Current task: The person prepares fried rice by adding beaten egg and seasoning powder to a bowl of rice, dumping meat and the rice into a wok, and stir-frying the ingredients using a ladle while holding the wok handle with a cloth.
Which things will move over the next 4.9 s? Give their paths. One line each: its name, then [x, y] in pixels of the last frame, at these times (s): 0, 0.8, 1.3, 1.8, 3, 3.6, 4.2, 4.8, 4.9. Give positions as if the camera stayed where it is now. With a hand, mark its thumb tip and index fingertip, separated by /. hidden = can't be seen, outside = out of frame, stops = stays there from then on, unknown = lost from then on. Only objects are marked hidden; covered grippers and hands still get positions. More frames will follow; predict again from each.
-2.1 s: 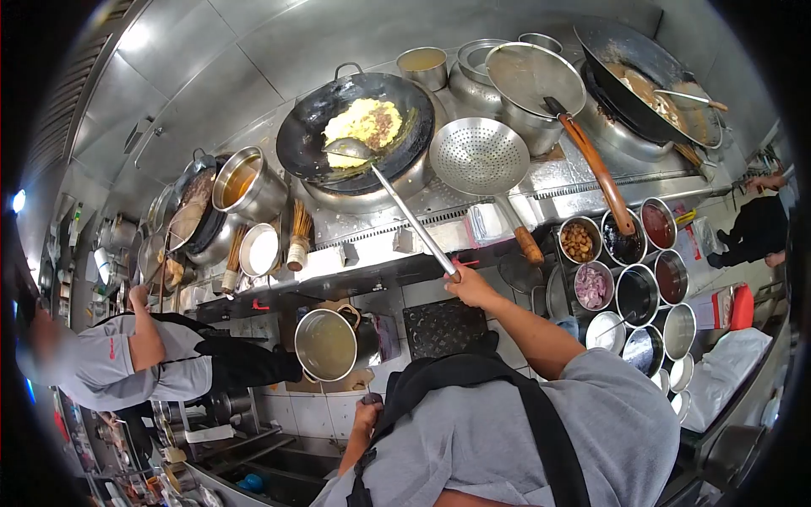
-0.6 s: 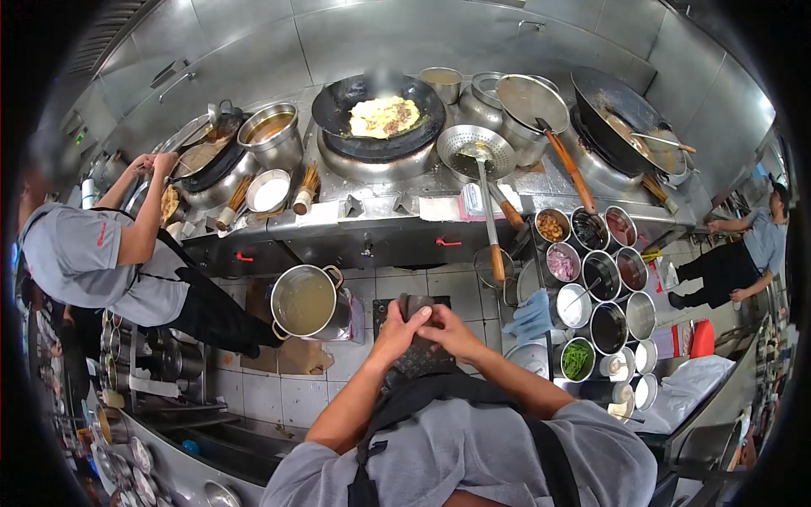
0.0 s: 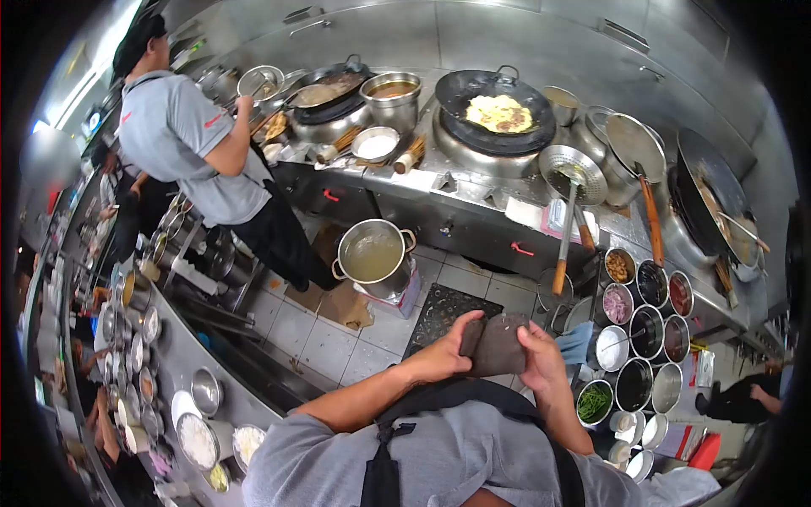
dark brown folded cloth: [497, 345] [438, 282] [384, 248] [395, 258] [322, 288] [393, 248] [452, 141] [486, 137] [485, 136]
left hand: [471, 364]/[483, 310] [420, 275]/[425, 253] [382, 260]/[397, 218] [399, 284]/[412, 243] [323, 281]/[332, 280] [393, 237]/[405, 242] [451, 121]/[456, 130] [486, 123]/[488, 126] [484, 122]/[487, 124]
right hand: [521, 330]/[508, 320] [478, 254]/[460, 268] [416, 241]/[391, 247] [412, 253]/[396, 251] [471, 378]/[476, 385] [485, 353]/[488, 355] [536, 327]/[533, 331] [506, 356]/[504, 360] [511, 346]/[510, 349]

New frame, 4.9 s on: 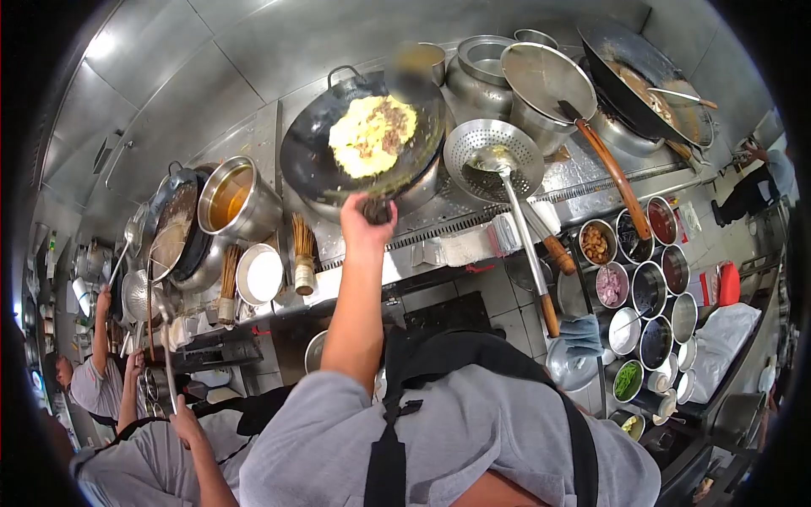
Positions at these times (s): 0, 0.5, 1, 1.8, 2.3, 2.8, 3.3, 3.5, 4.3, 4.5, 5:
long steel ladle with wooden grip: [523, 233] [523, 233] [523, 233] [523, 233] [523, 233] [523, 233] [523, 233] [523, 233] [523, 233] [523, 231] [428, 169]
dark brown folded cloth: [375, 210] [388, 213] [338, 250] [355, 221] [378, 222] [386, 247] [384, 238] [377, 221] [376, 245] [367, 212] [366, 202]
black wok with loop handles: [364, 137] [373, 131] [348, 157] [352, 145] [360, 142] [367, 153] [364, 156] [362, 145] [359, 153] [358, 139] [359, 132]
left hand: [361, 192]/[366, 191] [376, 193]/[382, 192] [329, 229]/[333, 227] [342, 202]/[347, 201] [365, 204]/[372, 204] [370, 222]/[379, 218] [371, 218]/[373, 220] [364, 195]/[371, 195] [364, 215]/[370, 214] [354, 191]/[358, 194] [355, 184]/[359, 186]
right hand: [525, 370]/[525, 370] [526, 370]/[525, 371] [526, 337]/[523, 335] [521, 336]/[517, 335] [532, 359]/[534, 358] [535, 348]/[534, 350] [535, 337]/[534, 339] [532, 333]/[531, 336] [533, 326]/[530, 325] [544, 294]/[536, 293] [463, 244]/[455, 228]

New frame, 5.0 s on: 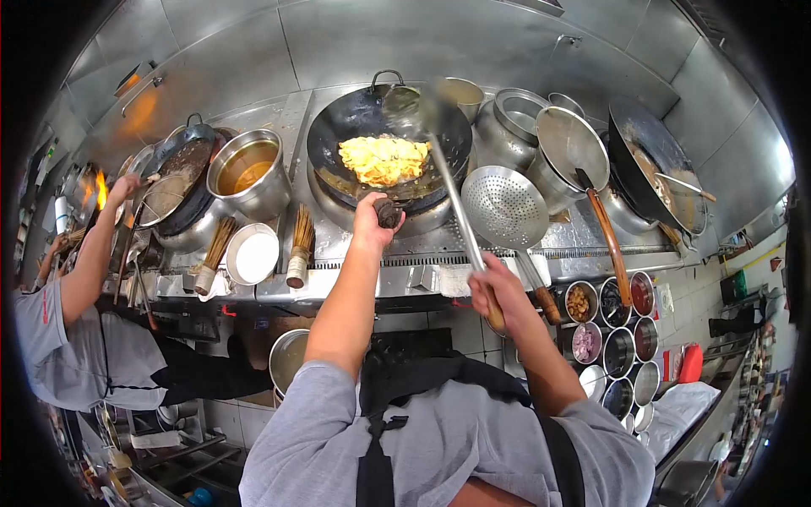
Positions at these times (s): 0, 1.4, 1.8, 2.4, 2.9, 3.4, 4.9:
long steel ladle with wooden grip: [454, 199] [517, 274] stops
dark brown folded cloth: [387, 213] [389, 225] [381, 282] [395, 376] [391, 506] outside outside
black wok with loop handles: [389, 146] [396, 141] [395, 187] [407, 274] [380, 263] stops
shallow steel rice bowl: hidden hidden hidden hidden outside outside [257, 381]
left hand: [382, 193]/[384, 196] [385, 204]/[389, 205] [379, 257]/[383, 257] [391, 358]/[394, 353] [390, 505]/[395, 493] outside outside
right hand: [478, 274]/[471, 259] [518, 339]/[531, 322] [506, 434]/[508, 434] [517, 442]/[516, 444] [488, 432]/[492, 436] [307, 452]/[314, 450] [297, 317]/[311, 312]

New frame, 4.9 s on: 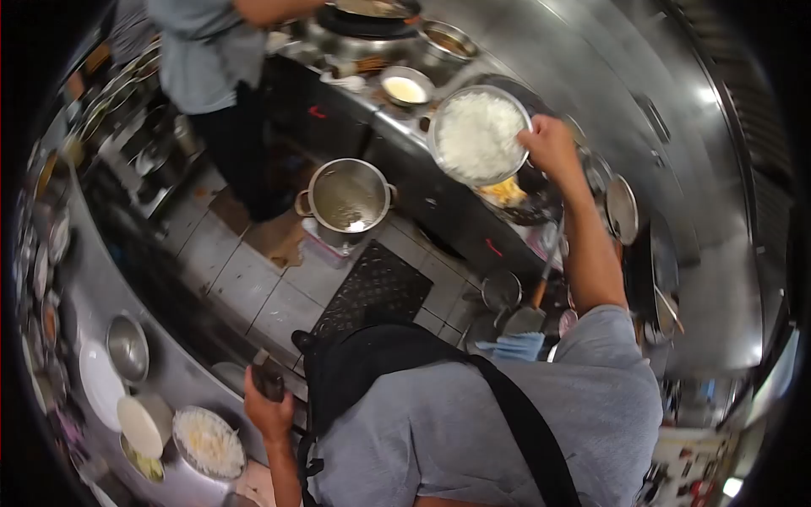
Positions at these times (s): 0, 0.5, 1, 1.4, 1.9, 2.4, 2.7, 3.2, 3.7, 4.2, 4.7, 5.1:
dark brown folded cloth: [267, 382] [273, 378] [275, 374] [274, 375] [276, 368] [284, 362] [283, 363] [270, 403] [262, 433] [265, 411] stops
shallow steel rice bowl: [479, 134] [532, 149] [533, 139] [550, 121] [553, 118] [175, 260] [124, 394] stops
shallow steel rice bowl: [208, 442] [208, 442] [208, 442] [208, 442] [208, 442] [208, 442] [208, 442] [231, 406] [456, 223] [506, 186] [501, 182] [577, 145]
left hand: [284, 390]/[250, 366] [286, 385]/[253, 363] [286, 383]/[254, 360] [285, 383]/[252, 359] [287, 381]/[255, 355] [301, 373]/[263, 350] [302, 375]/[263, 355] [299, 387]/[265, 368] [275, 441]/[243, 425] [277, 421]/[247, 400] stops
right hand: [523, 136]/[529, 142] [538, 126]/[536, 128] [524, 128]/[524, 130] [556, 108]/[556, 111] [573, 113]/[578, 116] [197, 238]/[198, 242] [160, 351]/[168, 349] [225, 395]/[230, 391] [507, 242]/[499, 235] [524, 198]/[522, 200] [505, 204]/[503, 201] [597, 154]/[600, 154]

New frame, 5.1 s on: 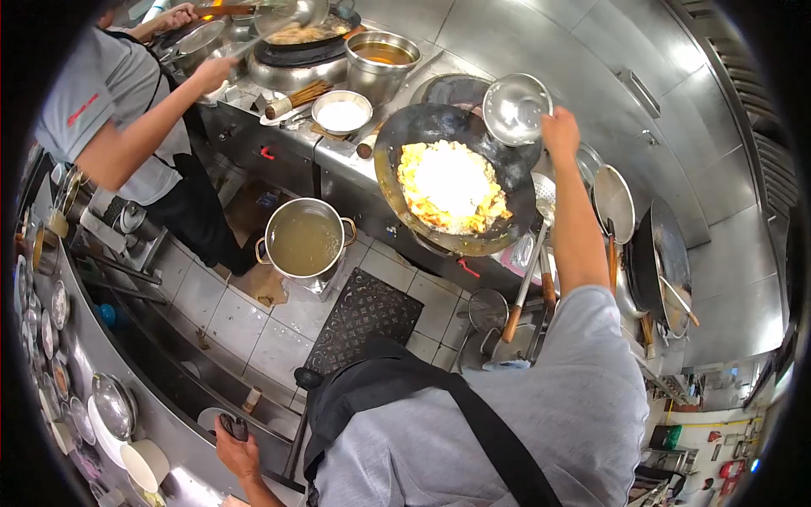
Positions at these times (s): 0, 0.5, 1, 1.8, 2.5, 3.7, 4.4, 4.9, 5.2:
long steel ladle with wooden grip: [533, 260] [533, 260] [533, 260] [533, 260] [533, 260] [564, 112] [529, 73] [513, 69] [529, 77]
dark brown folded cloth: [234, 427] [225, 424] [222, 427] [335, 286] [467, 226] [475, 144] stops
black wok with loop handles: [454, 177] [454, 177] [454, 177] [454, 177] [500, 172] [496, 106] stops
shallow steel rice bowl: [517, 109] [179, 318] [111, 387] [111, 387] hidden hidden hidden hidden hidden
left hand: [245, 435]/[215, 414] [241, 434]/[208, 415] [238, 436]/[206, 420] [336, 271]/[350, 274] [476, 205]/[476, 209] [479, 131]/[478, 135] stops
right hand: [548, 116]/[553, 116] [182, 314]/[186, 313] [159, 380]/[163, 379] [427, 411]/[428, 405] [471, 367]/[466, 369] [599, 94]/[602, 91] [556, 20]/[555, 28] [541, 9]/[544, 15] [560, 21]/[559, 26]

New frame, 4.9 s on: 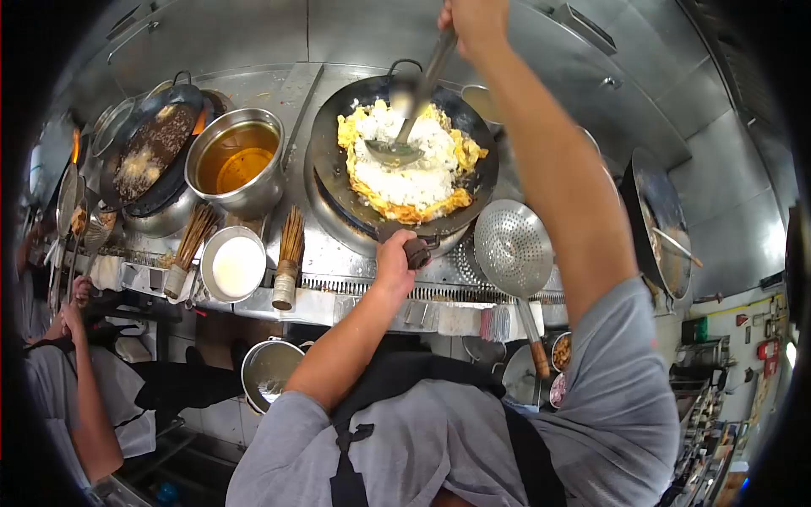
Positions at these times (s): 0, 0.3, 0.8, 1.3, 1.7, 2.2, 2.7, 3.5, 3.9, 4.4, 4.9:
long steel ladle with wooden grip: [423, 91] [453, 97] [461, 106] [471, 98] [434, 96] [537, 76] [478, 138] [495, 64] [445, 109] [530, 75] [474, 124]
dark brown folded cloth: [413, 250] [415, 252] [413, 249] [412, 252] [410, 251] [411, 250] [406, 283] [402, 251] [404, 251] [402, 250] [393, 305]
black wok with loop handles: [403, 157] [408, 158] [407, 155] [405, 157] [403, 159] [405, 156] [408, 184] [407, 161] [406, 157] [405, 157] [408, 188]
left hand: [410, 232]/[413, 234] [413, 230]/[414, 232] [411, 234]/[412, 235] [411, 233]/[412, 234] [408, 231]/[410, 233] [407, 230]/[408, 232] [400, 261]/[402, 255] [399, 229]/[399, 231] [401, 230]/[400, 230] [398, 228]/[400, 228] [391, 284]/[394, 279]
right hand: outside outside outside/[486, 3] outside outside [602, 0]/[602, 3] [562, 51]/[564, 56] outside [457, 3]/[464, 9] [577, 17]/[580, 22] [549, 46]/[556, 54]

